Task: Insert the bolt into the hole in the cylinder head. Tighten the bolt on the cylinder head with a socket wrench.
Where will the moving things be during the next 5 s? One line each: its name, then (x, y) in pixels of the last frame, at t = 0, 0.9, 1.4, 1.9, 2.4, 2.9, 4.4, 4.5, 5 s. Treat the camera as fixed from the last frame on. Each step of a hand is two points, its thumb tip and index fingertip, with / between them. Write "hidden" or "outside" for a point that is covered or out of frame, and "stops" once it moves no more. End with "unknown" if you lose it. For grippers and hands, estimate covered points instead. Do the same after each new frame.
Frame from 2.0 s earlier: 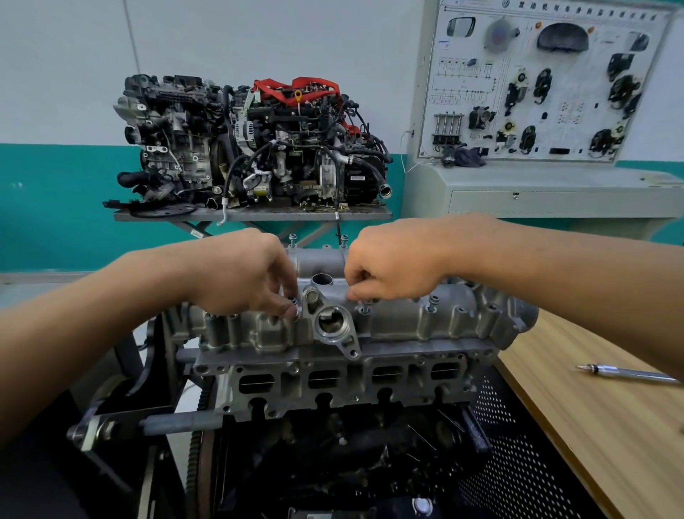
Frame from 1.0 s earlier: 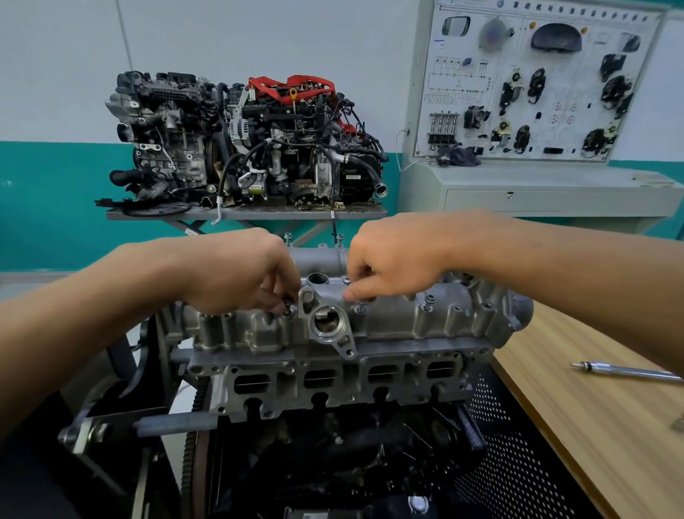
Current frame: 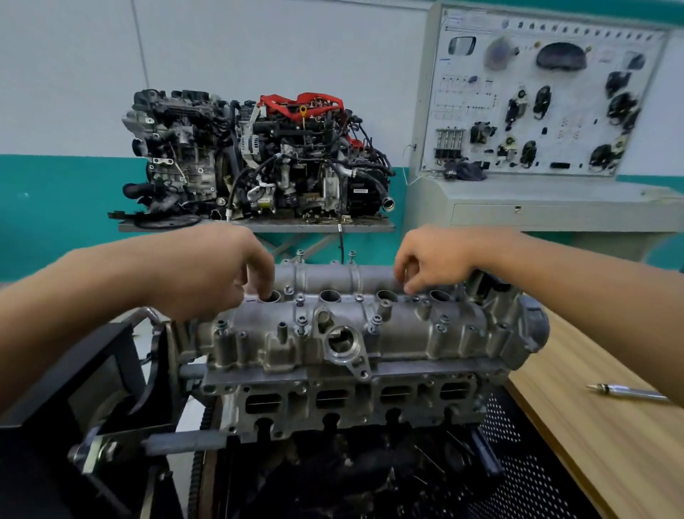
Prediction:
chrome socket extension with bit: hidden hidden hidden hidden hidden hidden outside outside (628, 223)
left hand: (247, 285)/(268, 302) (337, 278)/(344, 281) (346, 285)/(354, 289) (356, 284)/(367, 290) (376, 299)/(389, 305) (374, 298)/(390, 307) outside outside (662, 190)/(634, 213)
right hand: (402, 291)/(399, 287) (411, 296)/(406, 301) (408, 295)/(436, 298) (400, 291)/(427, 297) (409, 296)/(423, 298) (409, 294)/(420, 297) outside outside (614, 256)/(614, 266)

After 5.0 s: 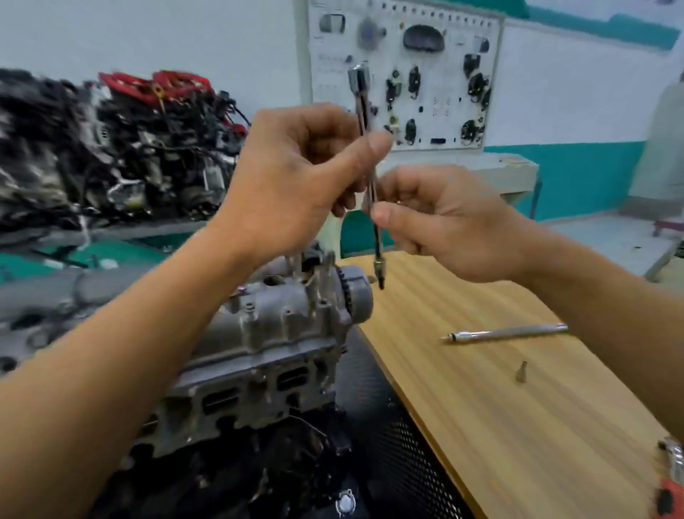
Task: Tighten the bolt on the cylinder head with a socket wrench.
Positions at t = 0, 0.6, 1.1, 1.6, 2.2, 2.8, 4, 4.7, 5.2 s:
chrome socket extension with bit: (370, 177) (252, 201) (244, 222) (250, 210) (248, 209) (249, 212) (243, 211) stops
left hand: (384, 137)/(366, 165) (266, 152)/(253, 173) (253, 165)/(245, 186) (266, 182)/(250, 179) (246, 179)/(257, 186) (262, 192)/(251, 182) (246, 192)/(257, 193) (248, 188)/(264, 177) (252, 196)/(258, 177)
right hand: (372, 214)/(373, 224) (250, 201)/(247, 222) (239, 218)/(235, 237) (246, 205)/(240, 222) (249, 214)/(241, 233) (227, 229)/(257, 251) (233, 225)/(248, 239) (230, 235)/(243, 258) (228, 244)/(256, 260)

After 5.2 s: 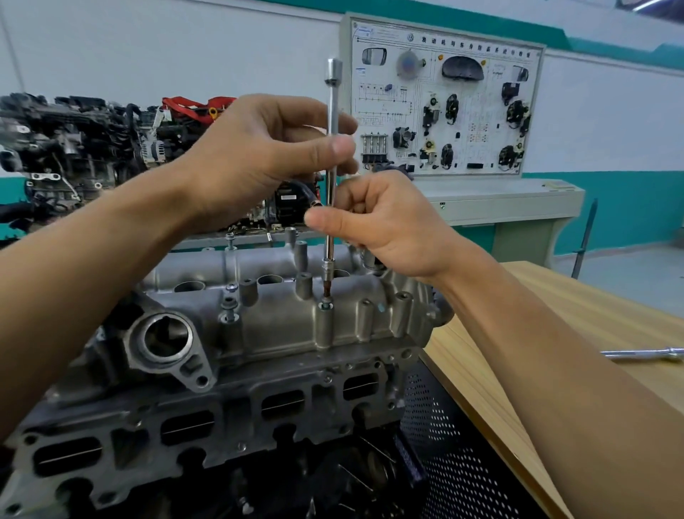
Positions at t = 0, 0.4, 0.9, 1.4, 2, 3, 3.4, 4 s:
left hand: (350, 154)/(351, 140) (352, 143)/(352, 145) (349, 163)/(342, 169) (349, 156)/(337, 162) (349, 158)/(343, 174) (344, 157)/(356, 163) (351, 146)/(341, 158) (357, 158)/(346, 176)
right hand: (310, 217)/(335, 240) (312, 211)/(331, 234) (314, 197)/(324, 228) (303, 215)/(322, 225) (312, 200)/(322, 221) (317, 213)/(346, 245) (305, 218)/(335, 240) (305, 212)/(346, 239)

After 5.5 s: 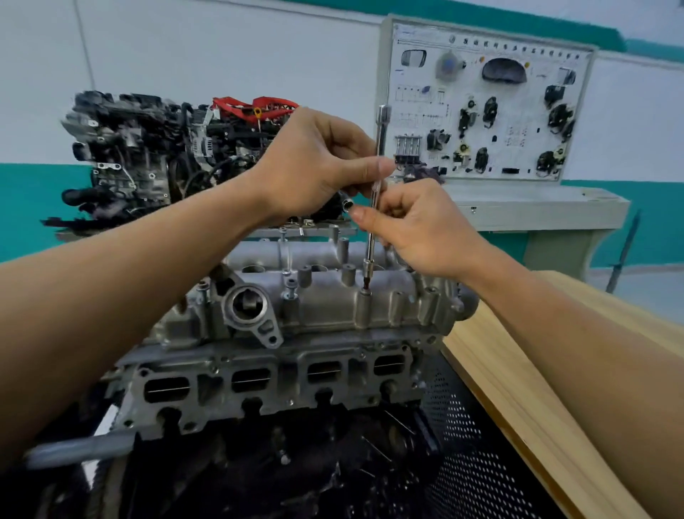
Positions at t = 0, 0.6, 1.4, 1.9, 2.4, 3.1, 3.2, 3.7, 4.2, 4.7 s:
chrome socket extension with bit: (375, 197) (387, 199) (299, 181) (308, 184) (301, 183) (298, 184) (293, 185) stops
left hand: (387, 169)/(375, 175) (405, 166)/(389, 170) (307, 134)/(303, 139) (323, 166)/(309, 163) (301, 157)/(325, 178) (316, 216)/(318, 228) (316, 228)/(303, 231) (308, 228)/(296, 222) (312, 232)/(294, 238) (308, 230)/(297, 239)
right hand: (351, 207)/(382, 237) (363, 204)/(380, 237) (290, 188)/(303, 221) (294, 196)/(311, 230) (306, 142)/(289, 163) (287, 134)/(284, 154) (269, 139)/(294, 158) (276, 156)/(295, 151) (267, 146)/(292, 157) (278, 156)/(295, 146)

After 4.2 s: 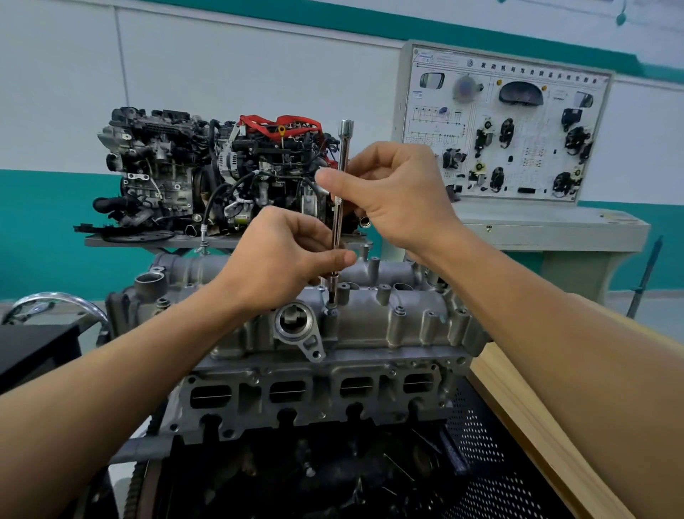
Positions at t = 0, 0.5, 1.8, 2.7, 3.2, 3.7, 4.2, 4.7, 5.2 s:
left hand: (357, 254)/(337, 258) (352, 252)/(340, 259) (352, 263)/(349, 265) (339, 261)/(351, 262) (339, 263)/(343, 264) (342, 262)/(338, 267) (341, 269)/(345, 264) (340, 265)/(337, 267) (338, 244)/(338, 247)
right hand: (321, 176)/(343, 186) (330, 184)/(346, 176) (327, 183)/(341, 189) (333, 188)/(328, 197) (331, 185)/(321, 193) (327, 181)/(316, 190) (331, 185)/(330, 208) (327, 178)/(321, 203) (331, 158)/(322, 181)

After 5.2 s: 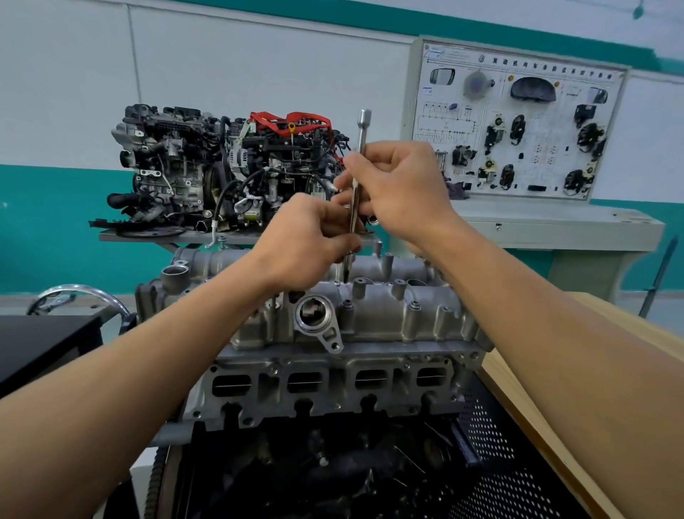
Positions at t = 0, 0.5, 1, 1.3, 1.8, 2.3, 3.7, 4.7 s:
chrome socket extension with bit: (355, 197) (290, 164) (273, 202) (274, 201) (275, 199) (283, 202) (271, 203) (268, 206)
left hand: (356, 240)/(355, 243) (299, 217)/(293, 220) (282, 244)/(285, 240) (277, 246)/(291, 243) (287, 236)/(297, 244) (304, 240)/(298, 245) (291, 233)/(294, 240) (295, 241)/(291, 253)
right hand: (351, 156)/(341, 178) (282, 118)/(270, 147) (263, 152)/(253, 179) (272, 160)/(256, 171) (275, 156)/(264, 174) (269, 160)/(268, 181) (263, 162)/(261, 167) (252, 165)/(257, 177)

